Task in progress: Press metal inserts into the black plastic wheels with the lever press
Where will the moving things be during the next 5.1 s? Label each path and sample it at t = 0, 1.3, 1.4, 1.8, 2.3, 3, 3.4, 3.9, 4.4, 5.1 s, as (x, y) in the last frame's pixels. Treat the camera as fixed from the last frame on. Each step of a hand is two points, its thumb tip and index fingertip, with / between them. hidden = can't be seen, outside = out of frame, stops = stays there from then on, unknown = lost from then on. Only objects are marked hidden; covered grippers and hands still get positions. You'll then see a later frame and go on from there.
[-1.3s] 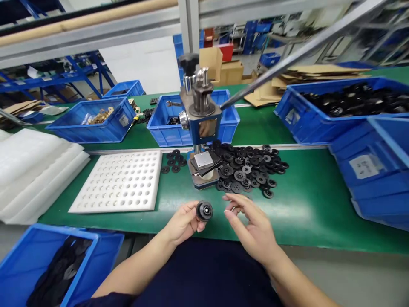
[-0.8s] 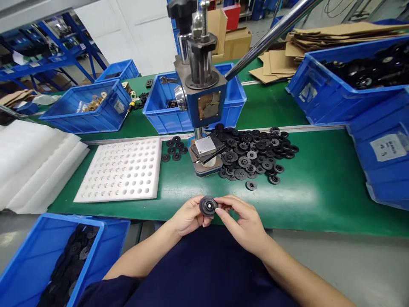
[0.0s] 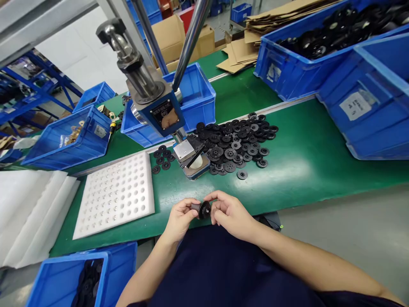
black wheel assembly with metal insert: (204, 209) (129, 126) (127, 124) hidden hidden hidden hidden hidden hidden hidden
metal insert with white tip: hidden hidden hidden hidden hidden (111, 220) (149, 207) (199, 190) (205, 194) (206, 195)
left hand: (199, 211)/(199, 203) (129, 118)/(127, 119) (132, 118)/(128, 118) (119, 174)/(115, 173) (117, 217)/(117, 217) (113, 218)/(113, 216) unknown
right hand: (211, 212)/(205, 202) (223, 190)/(222, 188) (223, 191)/(222, 188) (222, 192)/(222, 190) (221, 192)/(224, 189) (227, 192)/(223, 190) (225, 191)/(220, 190) (232, 159)/(236, 147) (230, 162)/(233, 162) (215, 194)/(203, 186)

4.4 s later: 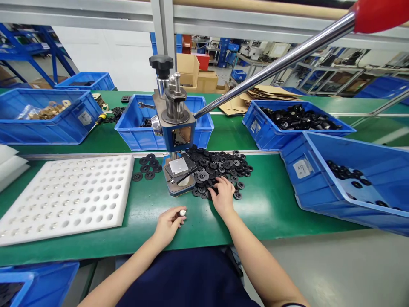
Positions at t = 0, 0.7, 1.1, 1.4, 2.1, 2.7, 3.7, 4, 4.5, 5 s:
black plastic wheel disc: hidden (187, 210) (186, 210) (183, 212) (181, 210) (178, 210) (179, 216) (180, 217) stops
small black plastic wheel: hidden hidden hidden hidden (208, 219) (199, 217) (184, 218) stops
left hand: (183, 216)/(185, 210) (185, 218)/(187, 214) (183, 217)/(186, 214) (184, 217)/(185, 218) (182, 214)/(183, 212) (181, 214)/(181, 215) (183, 217)/(186, 215) (185, 222)/(185, 219) stops
right hand: (211, 187)/(214, 187) (194, 215)/(185, 204) (188, 220)/(184, 206) (186, 224)/(183, 206) (207, 219)/(204, 212) (197, 221)/(200, 211) (184, 224)/(184, 209) (180, 224)/(180, 211) stops

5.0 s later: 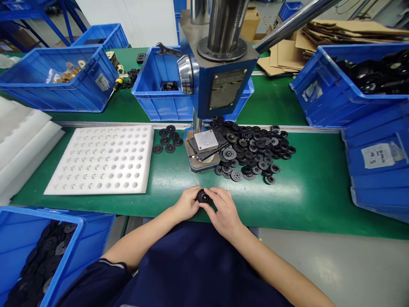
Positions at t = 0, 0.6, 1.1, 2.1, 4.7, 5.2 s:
black plastic wheel disc: (203, 196) (205, 195) (204, 198) (189, 160) (205, 133) (208, 131)
small black plastic wheel: (204, 197) (207, 196) (205, 199) (190, 162) hidden hidden
left hand: (203, 198)/(207, 197) (205, 197)/(205, 200) (202, 197)/(208, 199) (191, 160)/(185, 151) (220, 132)/(213, 133) (222, 136)/(213, 132)
right hand: (203, 201)/(202, 189) (205, 201)/(205, 188) (204, 204)/(206, 192) (224, 192)/(217, 187) unknown

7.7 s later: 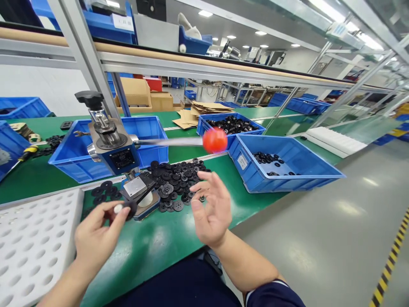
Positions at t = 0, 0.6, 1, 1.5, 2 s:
metal insert with white tip: (120, 209) (155, 232) (156, 235) (155, 231) (154, 234)
black plastic wheel disc: (128, 210) (157, 232) (157, 233) (156, 229) (158, 231)
small black plastic wheel: (130, 211) (157, 231) (157, 233) (157, 229) (161, 231)
left hand: (126, 203)/(122, 202) (153, 239)/(156, 234) (154, 237)/(157, 232) stops
right hand: (194, 200)/(211, 174) (156, 240)/(158, 239) (157, 242)/(158, 238) (163, 235)/(160, 228) (163, 228)/(161, 230)

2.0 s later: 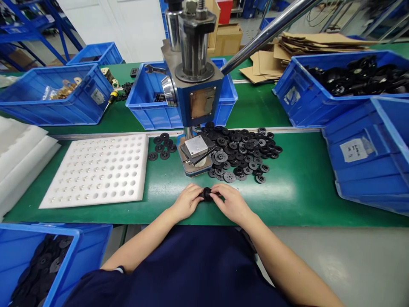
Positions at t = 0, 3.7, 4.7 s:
black plastic wheel disc: hidden (210, 189) (193, 185)
right hand: (212, 193)/(210, 194) (198, 186)/(200, 179) (193, 188)/(191, 185)

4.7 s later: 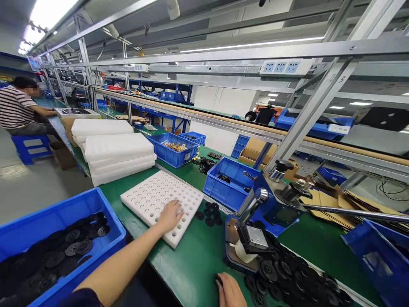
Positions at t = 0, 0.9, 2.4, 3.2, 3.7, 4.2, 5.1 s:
black plastic wheel disc: (219, 279) (222, 283) (248, 302) (244, 297) (240, 306) (233, 284) (233, 283)
metal insert with white tip: hidden hidden (234, 301) (232, 292) (233, 299) (233, 283) (233, 282)
left hand: (182, 213)/(182, 207) (155, 207)/(155, 209) outside/(236, 302) (236, 299)/(233, 300) outside/(235, 304) (241, 297)/(234, 292) (237, 295)/(231, 294)
right hand: (219, 283)/(216, 277) (221, 282)/(212, 276) (244, 306)/(240, 290) (240, 306)/(239, 276) unknown

